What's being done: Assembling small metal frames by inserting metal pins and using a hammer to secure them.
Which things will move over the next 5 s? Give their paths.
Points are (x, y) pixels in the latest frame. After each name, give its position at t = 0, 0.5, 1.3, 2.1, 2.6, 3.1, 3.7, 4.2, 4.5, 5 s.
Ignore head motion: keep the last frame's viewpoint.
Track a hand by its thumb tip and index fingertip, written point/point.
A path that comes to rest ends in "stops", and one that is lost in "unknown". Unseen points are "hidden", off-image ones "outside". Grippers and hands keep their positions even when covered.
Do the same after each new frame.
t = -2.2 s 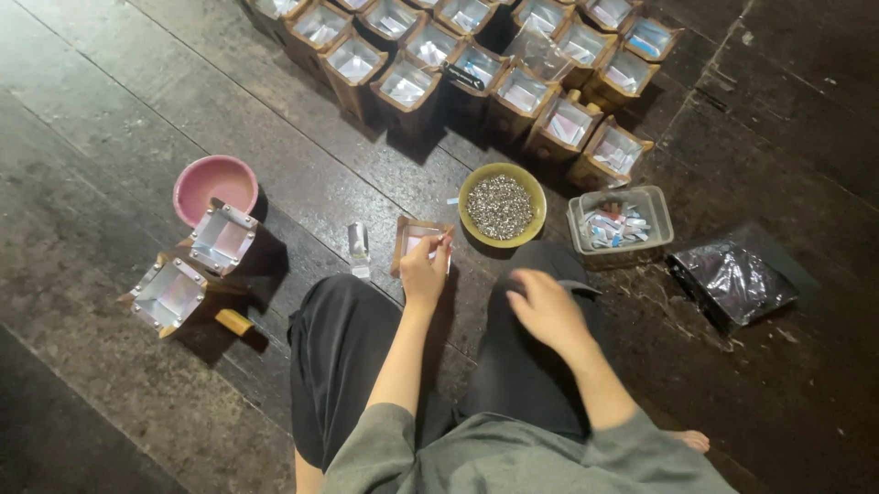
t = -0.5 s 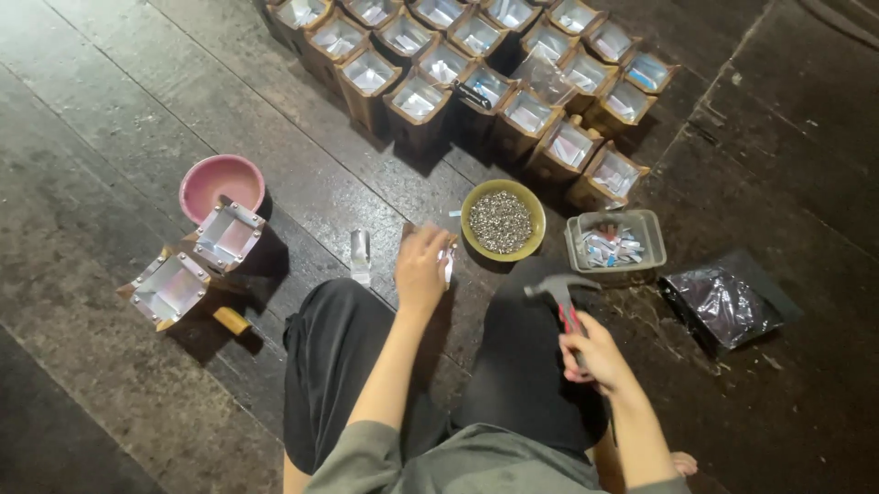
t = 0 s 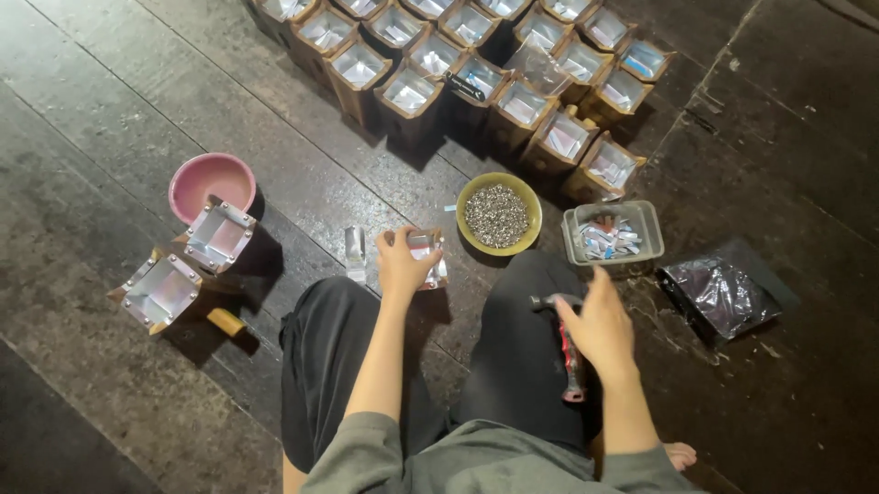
claw hammer with red and black handle: (569, 346) (569, 346) (569, 346) (569, 346) (569, 346) (567, 339) (535, 311) (465, 268) (490, 249) (487, 257)
right hand: (558, 302)/(596, 270) (444, 225)/(436, 227) (508, 212)/(508, 214) (433, 233)/(441, 239) (434, 235)/(447, 244) (559, 350)/(581, 346) (544, 324)/(531, 294) (476, 290)/(475, 255) (496, 274)/(498, 249) (492, 276)/(495, 254)

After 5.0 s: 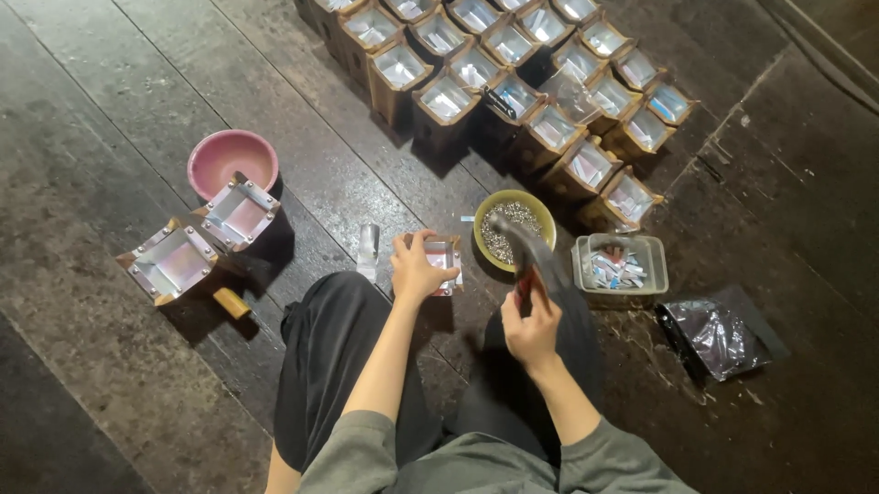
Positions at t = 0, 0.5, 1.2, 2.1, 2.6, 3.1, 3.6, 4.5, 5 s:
claw hammer with red and black handle: (529, 274) (557, 318) (589, 361) (582, 361) (578, 347) (490, 317) (454, 319) (564, 370) (580, 368)
square wooden frame with metal lining: (434, 265) (434, 266) (434, 271) (443, 289) stops
left hand: (459, 273)/(432, 237) (448, 264)/(411, 223) (467, 285)/(470, 289) (409, 275)/(410, 272) (409, 282)/(419, 277) (407, 280)/(419, 279) (409, 279)/(419, 281) (419, 280)/(416, 268) (422, 276)/(417, 266)
right hand: (509, 293)/(517, 272) (548, 337)/(556, 307) (580, 353)/(594, 341) (556, 353)/(580, 335) (568, 349)/(566, 342) (475, 336)/(481, 292) (460, 325)/(449, 289) (557, 390)/(571, 379) (498, 241)/(508, 234)

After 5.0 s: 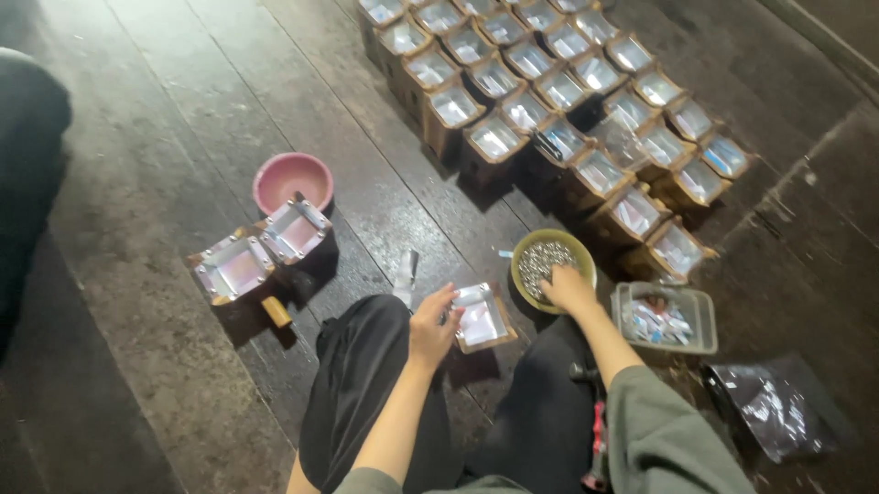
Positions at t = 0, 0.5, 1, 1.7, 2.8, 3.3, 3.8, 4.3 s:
left hand: (463, 306)/(459, 296) (469, 299)/(462, 306) (470, 303)/(472, 304) (461, 299)/(440, 299) (462, 297)/(442, 291) stops
right hand: (543, 281)/(553, 276) (552, 278)/(554, 276) (547, 271)/(548, 268) (538, 272)/(537, 276) (468, 295)/(466, 300) (465, 298)/(464, 304) (460, 299)/(461, 307) (507, 306)/(505, 306)

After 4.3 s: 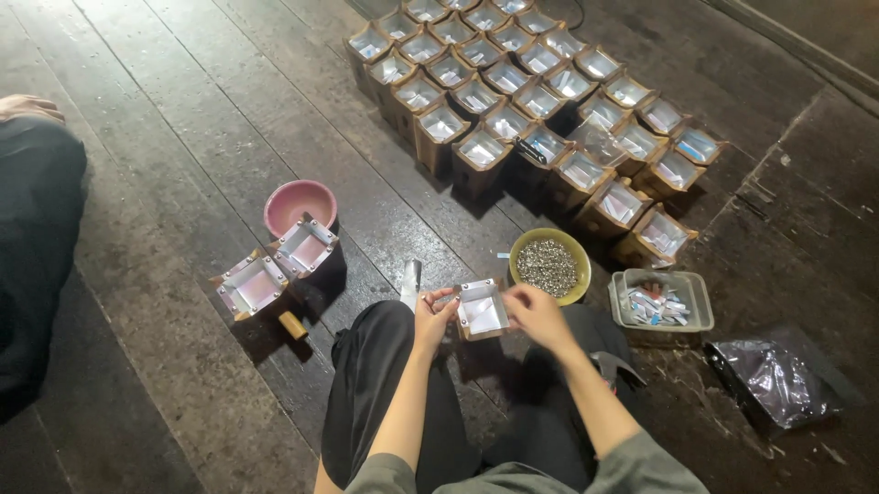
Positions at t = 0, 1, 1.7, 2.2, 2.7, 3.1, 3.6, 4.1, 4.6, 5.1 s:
claw hammer with red and black handle: (613, 379) (601, 388) (477, 314) (468, 316) (470, 316) (466, 309) (574, 333) (610, 364) stops
left hand: (456, 301)/(438, 299) (454, 302)/(436, 298) (455, 303)/(430, 298) (484, 334)/(442, 300) (483, 333)/(445, 296) (482, 332)/(443, 300) (484, 333)/(447, 305) (477, 307)/(474, 284) (486, 295)/(486, 290) (494, 329)/(485, 322)
right hand: (504, 302)/(503, 302) (596, 392)/(599, 396) (482, 345)/(482, 315) (478, 348)/(475, 318) (481, 350)/(480, 321) (481, 343)/(479, 315) (581, 363)/(585, 344) (608, 379)/(631, 365) (635, 365)/(631, 362) (609, 366)/(601, 364)

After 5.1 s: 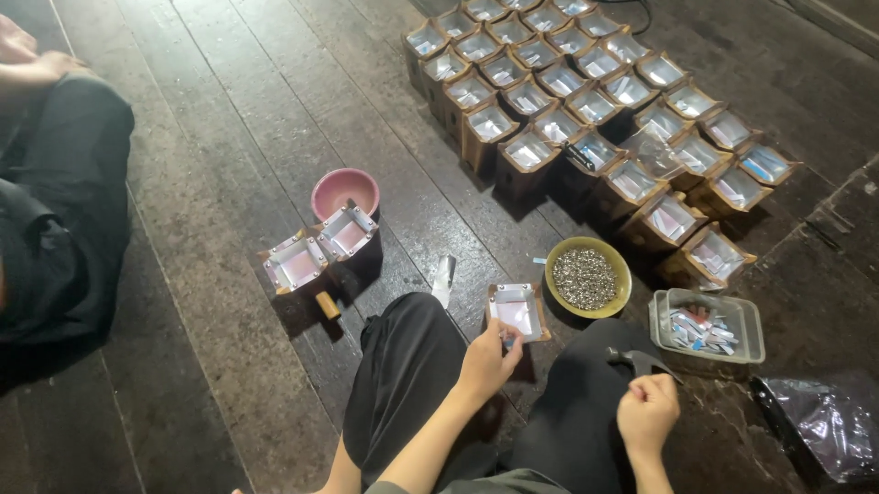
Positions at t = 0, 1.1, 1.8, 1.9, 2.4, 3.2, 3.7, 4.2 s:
square wooden frame with metal lining: (516, 313) (511, 316) (510, 316) (511, 316) (512, 312) (514, 311) (498, 307) (498, 305)
right hand: (639, 394)/(631, 392) (524, 345)/(523, 337) (524, 346)/(523, 339) (524, 344)/(524, 338) (537, 336)/(532, 333) (521, 336)/(550, 331) (515, 322)/(527, 295) (517, 320)/(537, 305)

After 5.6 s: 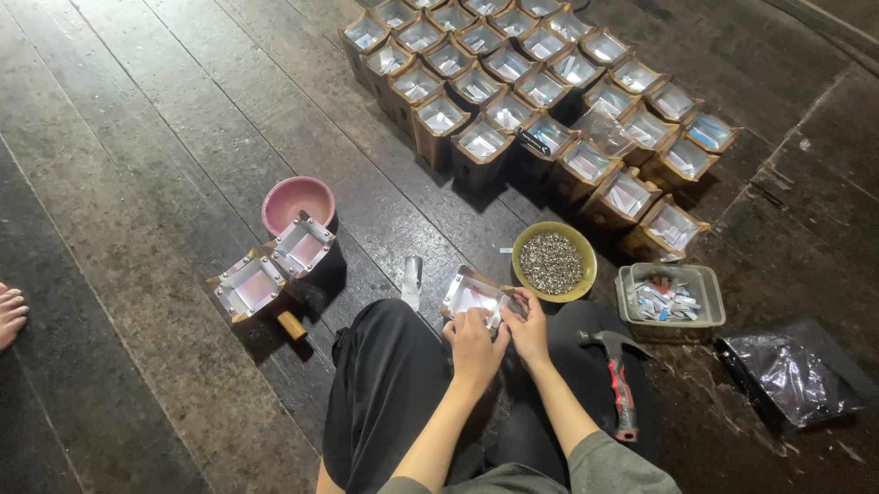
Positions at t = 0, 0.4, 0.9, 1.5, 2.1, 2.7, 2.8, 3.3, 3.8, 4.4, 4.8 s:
left hand: (503, 326)/(491, 320) (487, 302)/(491, 303) (509, 290)/(504, 289) (508, 297)/(506, 295) (506, 291)/(501, 290) (506, 285)/(497, 282) (507, 284)/(497, 282) (505, 284)/(505, 282) (501, 290)/(500, 289) stops
right hand: (496, 308)/(511, 288) (496, 309)/(511, 289) (501, 315)/(514, 290) (504, 310)/(507, 299) (498, 307)/(501, 304) (501, 304)/(502, 300) (501, 303)/(503, 299) (510, 325)/(509, 312) (603, 382)/(622, 355) (609, 393)/(616, 377) (606, 392)/(613, 381)

